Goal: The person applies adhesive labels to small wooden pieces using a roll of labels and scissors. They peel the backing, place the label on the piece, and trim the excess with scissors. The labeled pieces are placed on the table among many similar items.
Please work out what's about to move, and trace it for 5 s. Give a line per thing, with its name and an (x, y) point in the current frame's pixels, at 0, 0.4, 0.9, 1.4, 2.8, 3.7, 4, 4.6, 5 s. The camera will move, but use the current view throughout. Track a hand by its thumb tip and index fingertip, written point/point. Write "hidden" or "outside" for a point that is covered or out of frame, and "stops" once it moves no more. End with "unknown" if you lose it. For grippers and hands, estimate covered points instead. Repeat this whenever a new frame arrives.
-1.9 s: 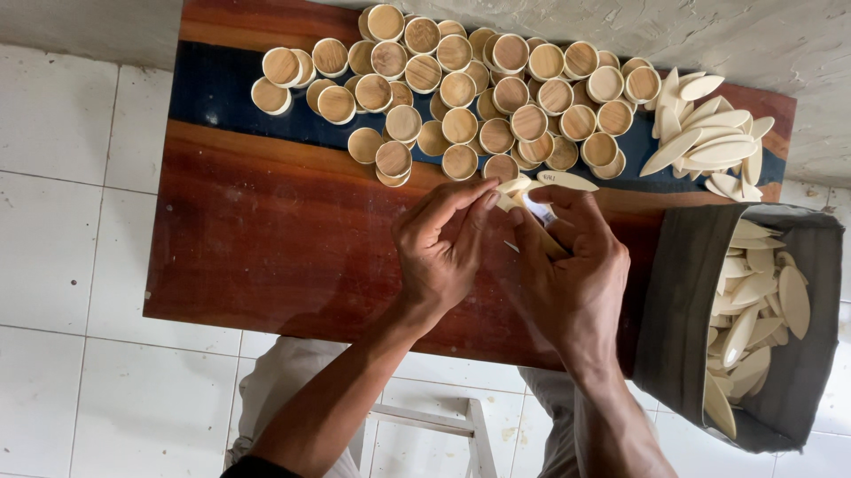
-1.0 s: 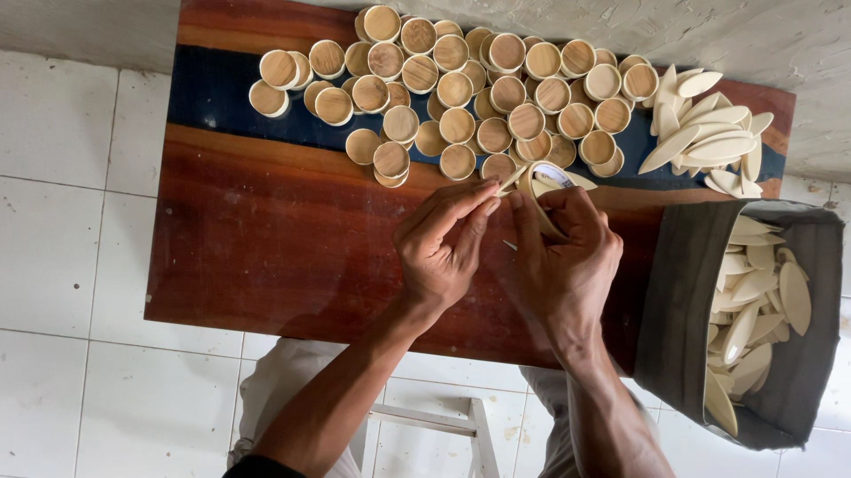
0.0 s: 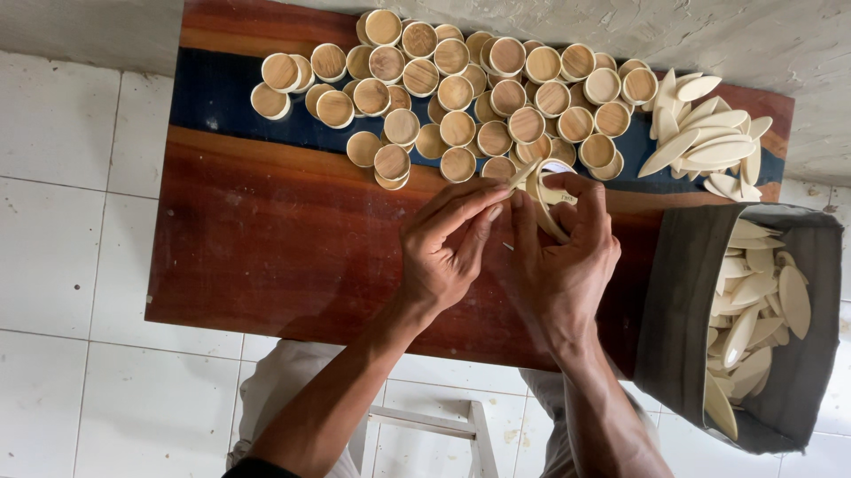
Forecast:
roll of masking tape: (561, 200) (562, 200) (562, 200) (559, 203) (568, 194) (575, 190) (575, 190) (560, 201) (548, 204)
pale surfboard-shaped wooden piece: (512, 185) (515, 182) (515, 183) (512, 184) (511, 181) (518, 182) (513, 187) (501, 194) (491, 193)
left hand: (498, 202)/(508, 189) (498, 200)/(510, 188) (501, 202)/(510, 188) (508, 204)/(506, 192) (493, 198)/(494, 200) (494, 207)/(496, 210) (498, 211)/(501, 196) (496, 215)/(508, 180) (489, 205)/(505, 190)
right hand: (518, 198)/(543, 189) (519, 197)/(549, 192) (517, 196)/(547, 197) (513, 200)/(542, 201) (518, 192)/(539, 202) (516, 192)/(550, 203) (514, 191)/(551, 204) (502, 203)/(531, 211) (503, 203)/(524, 212)

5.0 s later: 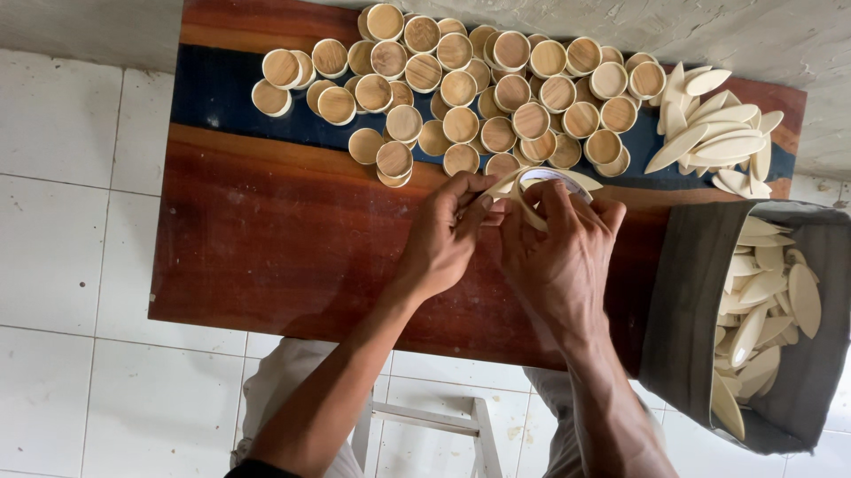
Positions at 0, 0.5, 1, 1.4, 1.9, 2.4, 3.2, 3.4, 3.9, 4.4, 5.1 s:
roll of masking tape: (553, 202) (558, 195) (567, 186) (572, 183) (574, 181) (567, 189) (563, 191) (559, 191) (548, 199) (549, 201) (567, 179)
pale surfboard-shaped wooden piece: (495, 191) (493, 187) (500, 183) (505, 182) (509, 182) (495, 201) (496, 195) (490, 194) (487, 198) (489, 194) (499, 193)
left hand: (493, 203)/(509, 187) (485, 196)/(496, 180) (487, 196)/(499, 173) (485, 202)/(499, 179) (488, 203)/(502, 183) (477, 196)/(482, 208) (488, 213)/(491, 200) (481, 215)/(487, 191) (484, 209)/(514, 190) (492, 203)/(512, 184) (501, 205)/(513, 175)
right hand: (507, 201)/(528, 211) (502, 195)/(536, 213) (507, 186)/(547, 217) (507, 190)/(552, 218) (509, 191)/(553, 216) (511, 201)/(546, 219) (508, 211)/(536, 219) (501, 207)/(530, 222) (485, 205)/(529, 220) (510, 215)/(530, 223) (522, 195)/(544, 198)

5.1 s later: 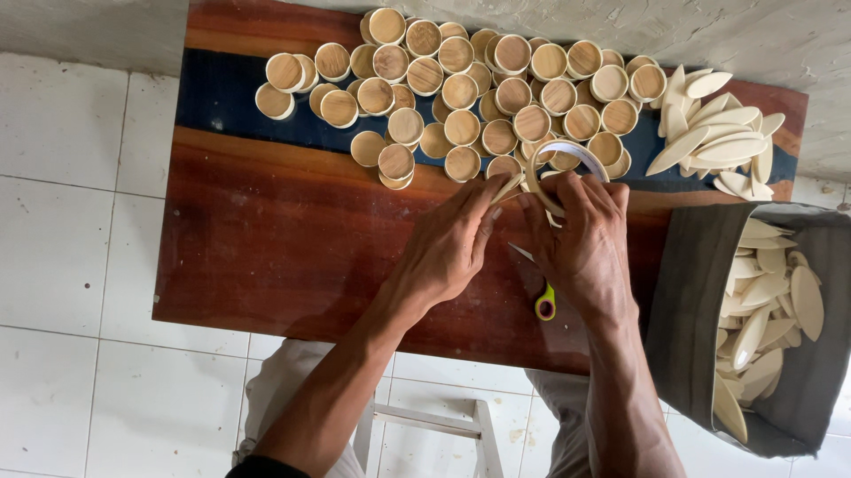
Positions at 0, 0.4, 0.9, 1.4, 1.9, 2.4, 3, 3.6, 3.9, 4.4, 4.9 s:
roll of masking tape: (568, 181) (570, 179) (571, 181) (568, 182) (567, 183) (568, 185) (563, 194) (552, 206) (552, 204) (561, 196) (558, 200)
pale surfboard-shaped wooden piece: (500, 195) (502, 199) (503, 201) (503, 204) (502, 205) (502, 208) (502, 215) (492, 218) (501, 211) stops
left hand: (502, 207)/(514, 177) (507, 210)/(517, 182) (509, 211)/(518, 187) (512, 213)/(522, 188) (511, 214)/(523, 193) (513, 212)/(526, 196) (521, 216)/(532, 206) (504, 229)/(512, 214) (508, 215)/(518, 215) (512, 211)/(512, 220) (509, 213)/(506, 218)
right hand: (523, 197)/(545, 199) (521, 196)/(546, 199) (522, 198)/(547, 201) (522, 199)/(545, 201) (523, 200)/(545, 204) (524, 202)/(547, 195) (524, 209)/(517, 194) (510, 219)/(512, 212) (522, 221)/(538, 189) (529, 220)/(538, 227) (524, 222)/(540, 231)

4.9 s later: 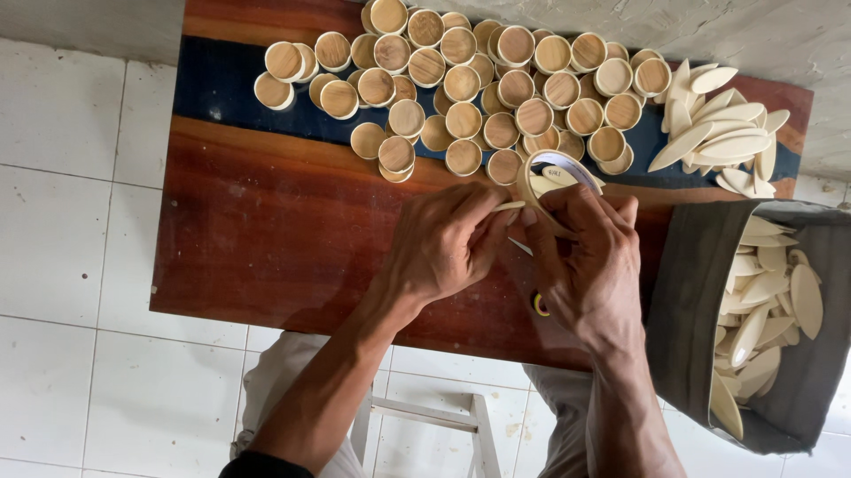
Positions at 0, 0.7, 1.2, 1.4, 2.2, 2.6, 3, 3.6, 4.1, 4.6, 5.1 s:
roll of masking tape: (561, 194) (548, 197) (549, 192) (549, 198) (557, 187) (559, 191) (564, 196) (562, 198) (596, 194) (544, 166) (533, 172)
pale surfboard-shaped wooden piece: (501, 207) (493, 204) (493, 204) (489, 210) (501, 222) (499, 223) (491, 210) (480, 192) (471, 177) (462, 191) (494, 184)
left hand: (511, 206)/(508, 211) (500, 200)/(494, 216) (493, 206)/(521, 196) (506, 195)/(528, 196) (504, 211)/(518, 196) (508, 199)/(516, 197) (507, 198)/(520, 198) (500, 201)/(510, 197) (456, 181)/(471, 169) (438, 185)/(440, 171) (485, 175)/(491, 164)
right hand: (527, 215)/(543, 225) (517, 212)/(525, 228) (525, 201)/(538, 195) (526, 202)/(548, 199) (519, 205)/(541, 231) (513, 200)/(542, 231) (515, 212)/(549, 237) (515, 205)/(549, 237) (553, 184)/(582, 233) (520, 191)/(522, 171) (518, 190)/(522, 197)

